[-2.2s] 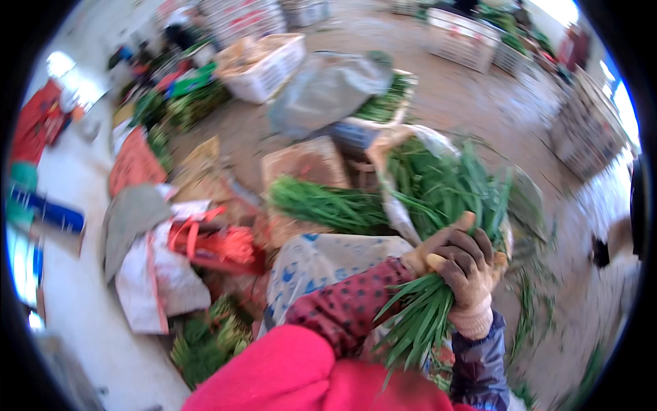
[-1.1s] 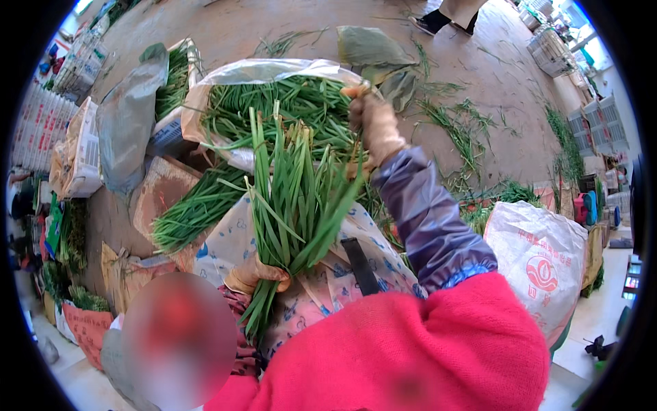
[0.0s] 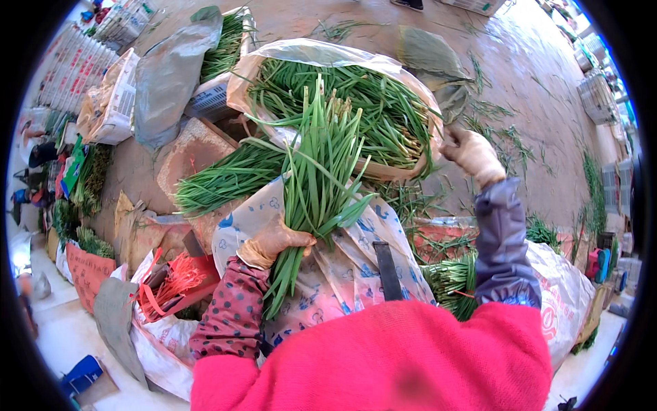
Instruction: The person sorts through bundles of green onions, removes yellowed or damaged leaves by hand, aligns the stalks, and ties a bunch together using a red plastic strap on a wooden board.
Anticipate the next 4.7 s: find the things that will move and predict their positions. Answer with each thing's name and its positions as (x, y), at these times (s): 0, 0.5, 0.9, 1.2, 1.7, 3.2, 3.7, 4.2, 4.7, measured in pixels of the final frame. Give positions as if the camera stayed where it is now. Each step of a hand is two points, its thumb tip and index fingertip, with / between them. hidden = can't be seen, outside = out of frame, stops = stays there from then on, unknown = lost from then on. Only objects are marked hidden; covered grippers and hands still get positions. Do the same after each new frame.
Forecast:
bunch of green onions: (313, 185) (322, 191) (335, 186) (338, 189) (341, 194) (333, 198) stops
left hand: (314, 241)/(317, 226) (317, 229)/(308, 198) (307, 227)/(301, 181) (300, 225)/(300, 179) (303, 224)/(310, 183) (330, 234)/(302, 188) (325, 221)/(317, 216) (320, 232)/(311, 223) (301, 219)/(287, 215)
right hand: (442, 145)/(446, 135) (324, 167)/(327, 158) (508, 136)/(506, 133) (388, 156)/(399, 138) (425, 145)/(425, 145) (357, 186)/(368, 178) (350, 189)/(358, 182) (389, 166)/(394, 160) (511, 148)/(511, 145)

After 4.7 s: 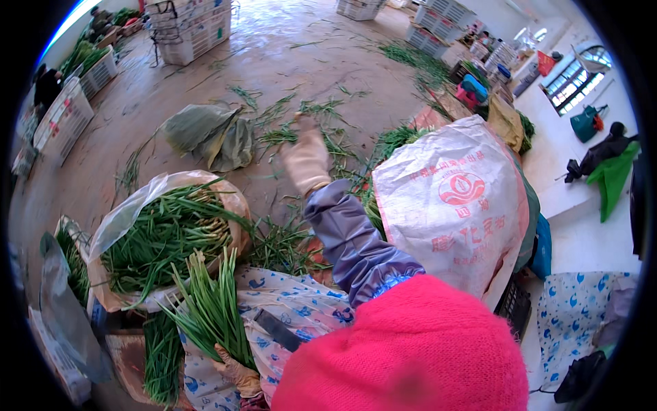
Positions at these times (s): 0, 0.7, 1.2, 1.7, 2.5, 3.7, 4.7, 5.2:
left hand: (212, 345)/(209, 348) (224, 337)/(218, 339) (217, 349)/(219, 343) (216, 353)/(218, 346) (219, 352)/(221, 346) (215, 351)/(218, 344) (221, 348)/(218, 343) (220, 346)/(216, 340)
right hand: (272, 141)/(274, 136) (198, 247)/(195, 243) (179, 264)/(170, 243) (182, 241)/(175, 235) (178, 290)/(169, 283) (184, 276)/(171, 270) (218, 293)/(218, 284) (273, 174)/(277, 166)

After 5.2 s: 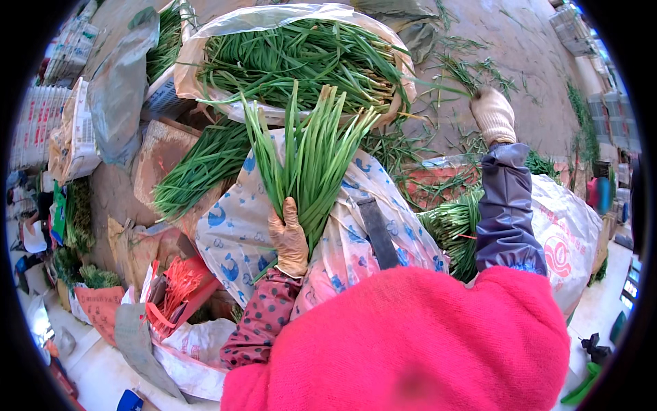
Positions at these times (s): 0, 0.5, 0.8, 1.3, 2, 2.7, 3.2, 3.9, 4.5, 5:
bunch of green onions: (305, 175) (306, 172) (304, 169) (325, 163) (322, 112) (198, 231) (250, 250) (183, 276) (174, 283) (165, 224)
left hand: (288, 200)/(285, 191) (285, 200)/(275, 188) (283, 204)/(281, 189) (304, 206)/(302, 200) (337, 176)/(271, 131) (224, 217)/(153, 152) (231, 236)/(238, 186) (115, 302)/(94, 285) (118, 311)/(89, 284) (124, 222)/(111, 203)
right hand: (465, 98)/(470, 95) (360, 140)/(355, 151) (362, 119)/(314, 108) (352, 123)/(295, 83) (359, 23)/(348, 9) (148, 241)/(124, 197) (195, 230)/(159, 225) (267, 267)/(235, 239) (207, 227)/(164, 162) (197, 238)/(166, 183)

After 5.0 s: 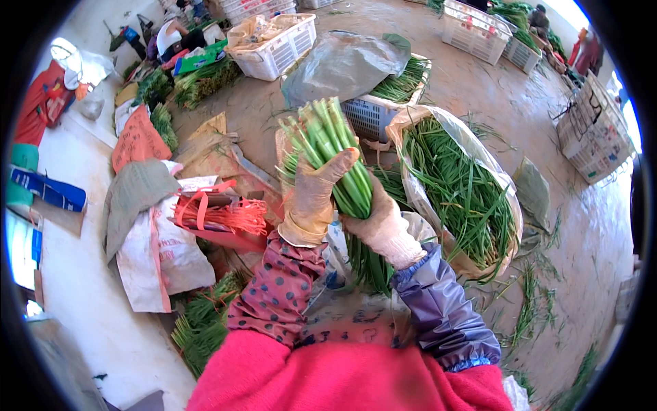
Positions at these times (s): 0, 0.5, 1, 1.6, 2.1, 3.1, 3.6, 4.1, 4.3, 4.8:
bunch of green onions: (347, 185) (364, 189) (365, 196) (417, 199) (384, 184) (343, 179) (346, 182) (347, 157) stops
large translucent plastic bag of green onions: (455, 190) (455, 190) (455, 190) (455, 190) (455, 190) (455, 190) (455, 190) (454, 178) (455, 176) (454, 164)
left hand: (350, 152)/(339, 128) (327, 152)/(292, 124) (311, 151)/(308, 138) (332, 205)/(323, 178) (407, 187)/(390, 164) (308, 186)/(311, 160) (316, 196)/(331, 156) (405, 144)/(380, 133) (392, 141)/(389, 137) (398, 130)/(395, 126)
right hand: (342, 216)/(364, 167) (358, 210)/(376, 167) (373, 217)/(384, 171) (410, 224)/(409, 202) (392, 207)/(398, 171) (322, 185)/(322, 164) (426, 218)/(430, 201) (413, 137)/(425, 130) (405, 144)/(414, 137) (409, 147)/(410, 149)

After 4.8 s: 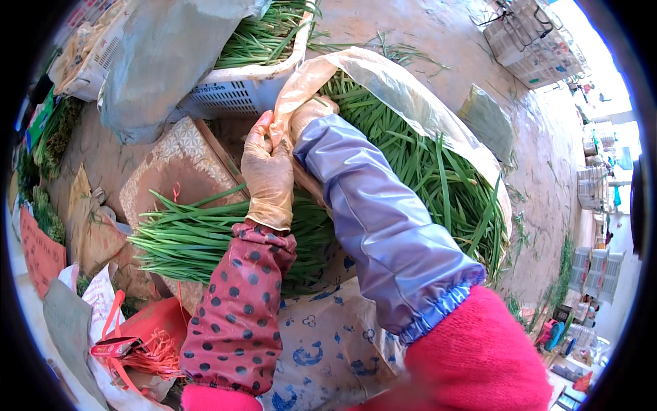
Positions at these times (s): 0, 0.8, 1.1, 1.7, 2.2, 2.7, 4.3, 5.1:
bunch of green onions: hidden (400, 154) (390, 166) (401, 170) (408, 170) (408, 176) (417, 177) (406, 167)
large translucent plastic bag of green onions: (400, 154) (402, 168) stops
left hand: (282, 124)/(275, 112) (371, 139)/(342, 91) (382, 146)/(367, 101) (331, 176)/(344, 161) (388, 111)/(375, 96) (402, 117)/(369, 54) (373, 113)/(323, 71) (353, 106)/(371, 91)
right hand: (308, 121)/(310, 122) (394, 109)/(396, 76) (378, 93)/(384, 86) (400, 103)/(402, 88) (397, 108)/(392, 92) (404, 119)/(402, 100) (414, 125)/(420, 120) (415, 103)/(413, 102)

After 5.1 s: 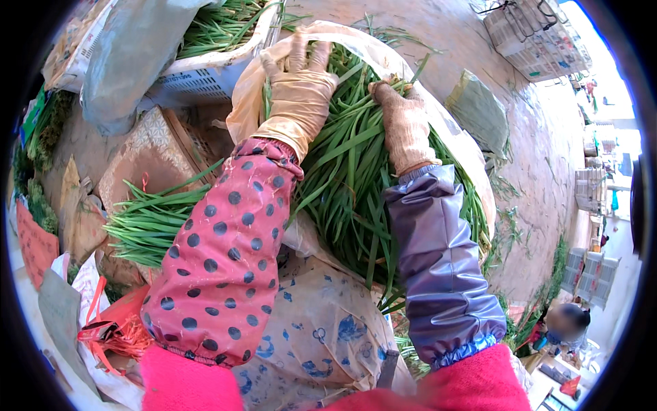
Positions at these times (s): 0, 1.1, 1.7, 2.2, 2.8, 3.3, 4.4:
bunch of green onions: (370, 154) (597, 117) (438, 339) (398, 287) (460, 174) (512, 184) (369, 331)
left hand: (315, 88)/(336, 71) (348, 67)/(347, 62) (382, 368)/(435, 337) (406, 356)/(416, 284) (446, 175)/(460, 162) (441, 222)/(448, 169) (367, 354)/(376, 334)

